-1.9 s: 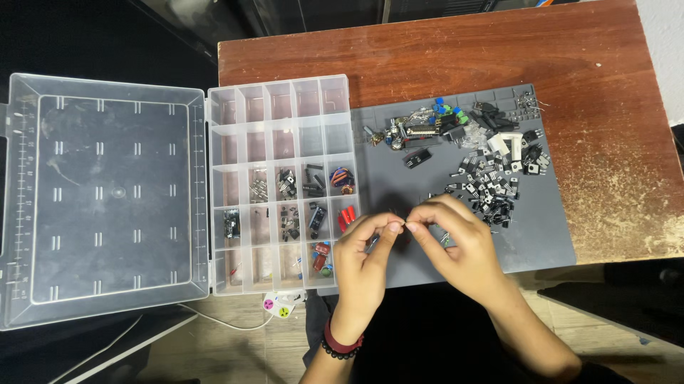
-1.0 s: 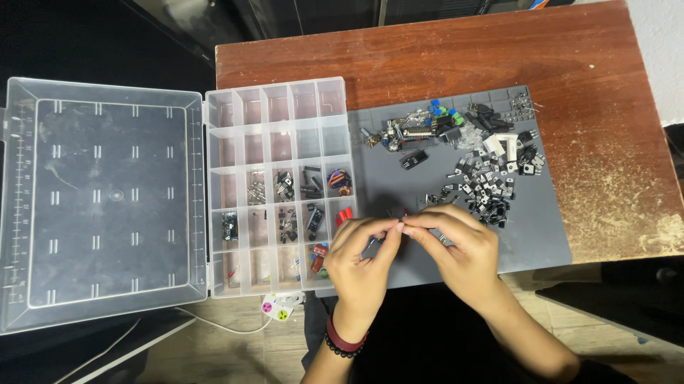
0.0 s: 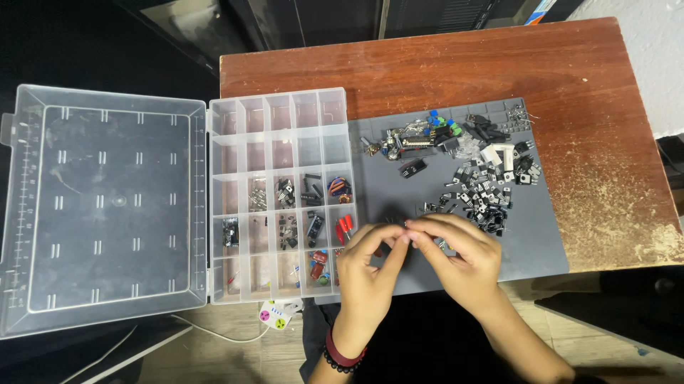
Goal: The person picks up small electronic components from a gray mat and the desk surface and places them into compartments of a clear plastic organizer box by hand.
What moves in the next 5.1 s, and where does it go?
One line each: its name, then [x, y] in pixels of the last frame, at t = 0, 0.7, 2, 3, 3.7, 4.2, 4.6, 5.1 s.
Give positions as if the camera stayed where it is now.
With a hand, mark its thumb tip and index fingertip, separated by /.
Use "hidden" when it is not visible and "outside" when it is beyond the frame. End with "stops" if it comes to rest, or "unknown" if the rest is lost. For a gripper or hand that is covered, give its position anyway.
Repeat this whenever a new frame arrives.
small yellow LED: [406, 231] [407, 233] [402, 228] [266, 270] [267, 262] stops
black rectangular component: [413, 167] [413, 167] [413, 167] [413, 167] [413, 167] [417, 169] [425, 184] [407, 210]
left hand: [403, 237]/[409, 238] [399, 240]/[403, 232] [391, 239]/[398, 234] [259, 285]/[257, 283] [297, 253]/[284, 243] [389, 238]/[381, 226] [407, 232]/[400, 205] [397, 223]/[399, 201]
right hand: [411, 234]/[410, 227] [408, 237]/[412, 231] [406, 233]/[398, 224] [430, 217]/[427, 212] [479, 191]/[479, 187] [419, 178]/[413, 163] [419, 195]/[424, 174] [414, 216]/[415, 211]

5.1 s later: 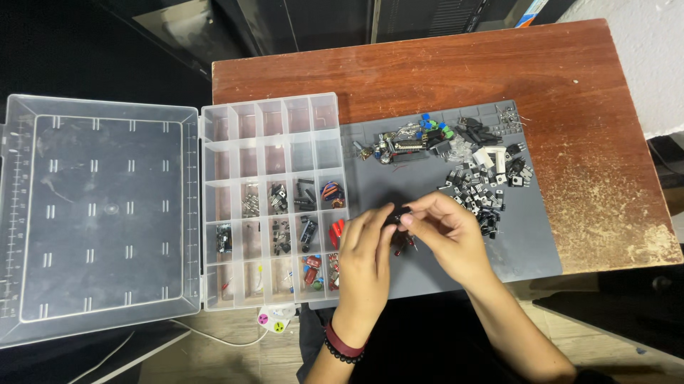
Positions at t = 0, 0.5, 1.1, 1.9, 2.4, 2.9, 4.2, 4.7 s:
black rectangular component: [398, 215] [391, 221] [395, 231] [398, 227] [394, 227] [408, 227] [395, 247] [395, 237]
left hand: [389, 228]/[391, 206] [379, 222]/[385, 210] [386, 237]/[390, 221] [405, 244]/[384, 213] [387, 233]/[377, 222] [407, 247]/[391, 214] [406, 262]/[393, 232] [395, 252]/[384, 239]
right hand: [406, 220]/[407, 215] [393, 231]/[393, 219] [406, 235]/[402, 222] [413, 233]/[396, 212] [399, 237]/[389, 218] [420, 217]/[402, 211] [400, 234]/[392, 224] [398, 241]/[390, 221]

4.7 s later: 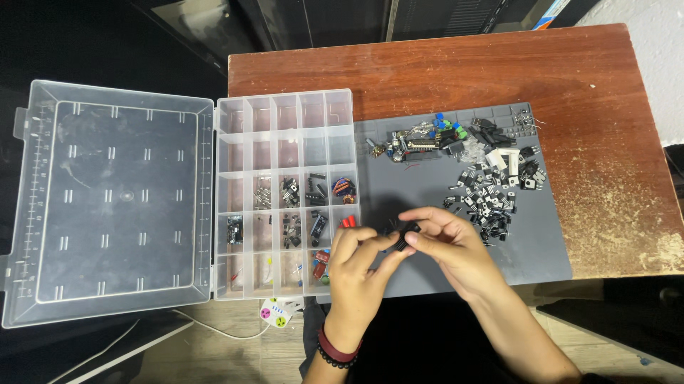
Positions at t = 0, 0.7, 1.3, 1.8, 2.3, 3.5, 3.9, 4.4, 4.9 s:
black rectangular component: [406, 235] [394, 239] [386, 231] [390, 237] [393, 243] [239, 192] stops
left hand: [407, 249]/[396, 236] [394, 249]/[389, 234] [375, 239]/[370, 220] [382, 247]/[379, 233] [391, 255]/[384, 243] [234, 206]/[238, 194] [226, 201]/[224, 186] [231, 209]/[235, 189] [383, 226]/[383, 218]
right hand: [408, 239]/[401, 219] [401, 239]/[391, 235] [401, 243]/[395, 230] [401, 244]/[402, 230] [403, 242]/[408, 230] [430, 231]/[436, 232] [429, 233]/[433, 232] [493, 195]/[498, 198] [463, 170]/[467, 149]

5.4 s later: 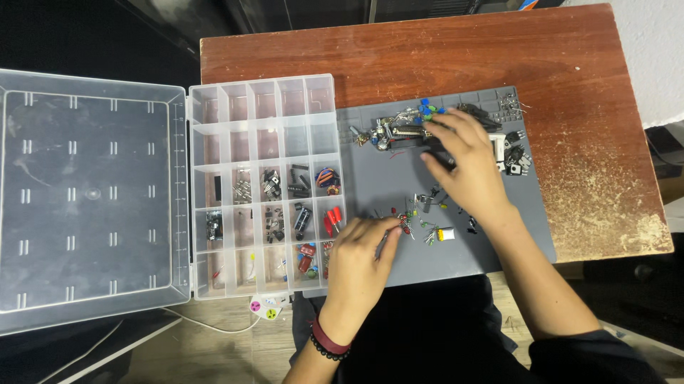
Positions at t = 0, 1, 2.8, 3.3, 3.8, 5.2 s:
long multi-pin connector: [407, 131] [430, 155] [394, 208] [390, 194] [388, 192] [385, 201]
left hand: [397, 229]/[399, 224] [393, 230]/[389, 220] [378, 209]/[376, 198] [377, 201]/[373, 189] [374, 200]/[370, 187] [387, 206]/[388, 190]
right hand: [425, 152]/[425, 125] [412, 166]/[422, 145] [405, 215]/[407, 199] unknown

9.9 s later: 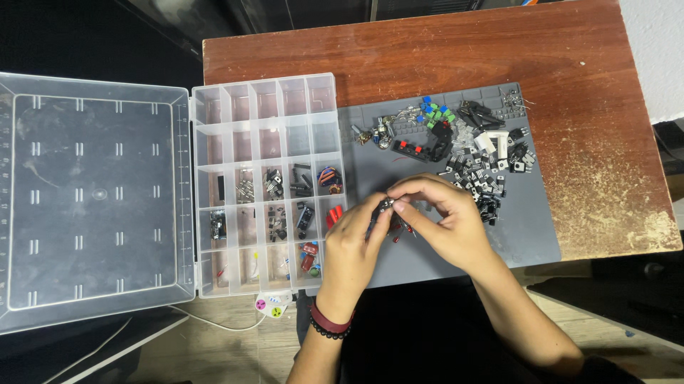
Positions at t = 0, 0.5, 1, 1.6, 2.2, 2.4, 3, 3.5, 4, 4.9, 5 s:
long multi-pin connector: [387, 204] [390, 204] [387, 204] [390, 205] [395, 205] [394, 207] [396, 209] [397, 208] [394, 211] [392, 216] [392, 216]
left hand: [389, 210]/[385, 196] [395, 211]/[391, 197] [390, 211]/[387, 196] [394, 212]/[390, 197] [398, 213]/[394, 195] [400, 214]/[396, 196] [400, 216]/[397, 198] [401, 217]/[399, 199] [399, 216]/[397, 199] [400, 227]/[395, 207] [398, 226]/[395, 207]
right hand: [396, 204]/[391, 197] [402, 193]/[395, 197] [395, 201]/[392, 198] [403, 198]/[392, 197] [407, 204]/[405, 199] [403, 207]/[403, 203] [404, 205]/[404, 206] [406, 207]/[405, 204] [406, 210]/[401, 208] stops

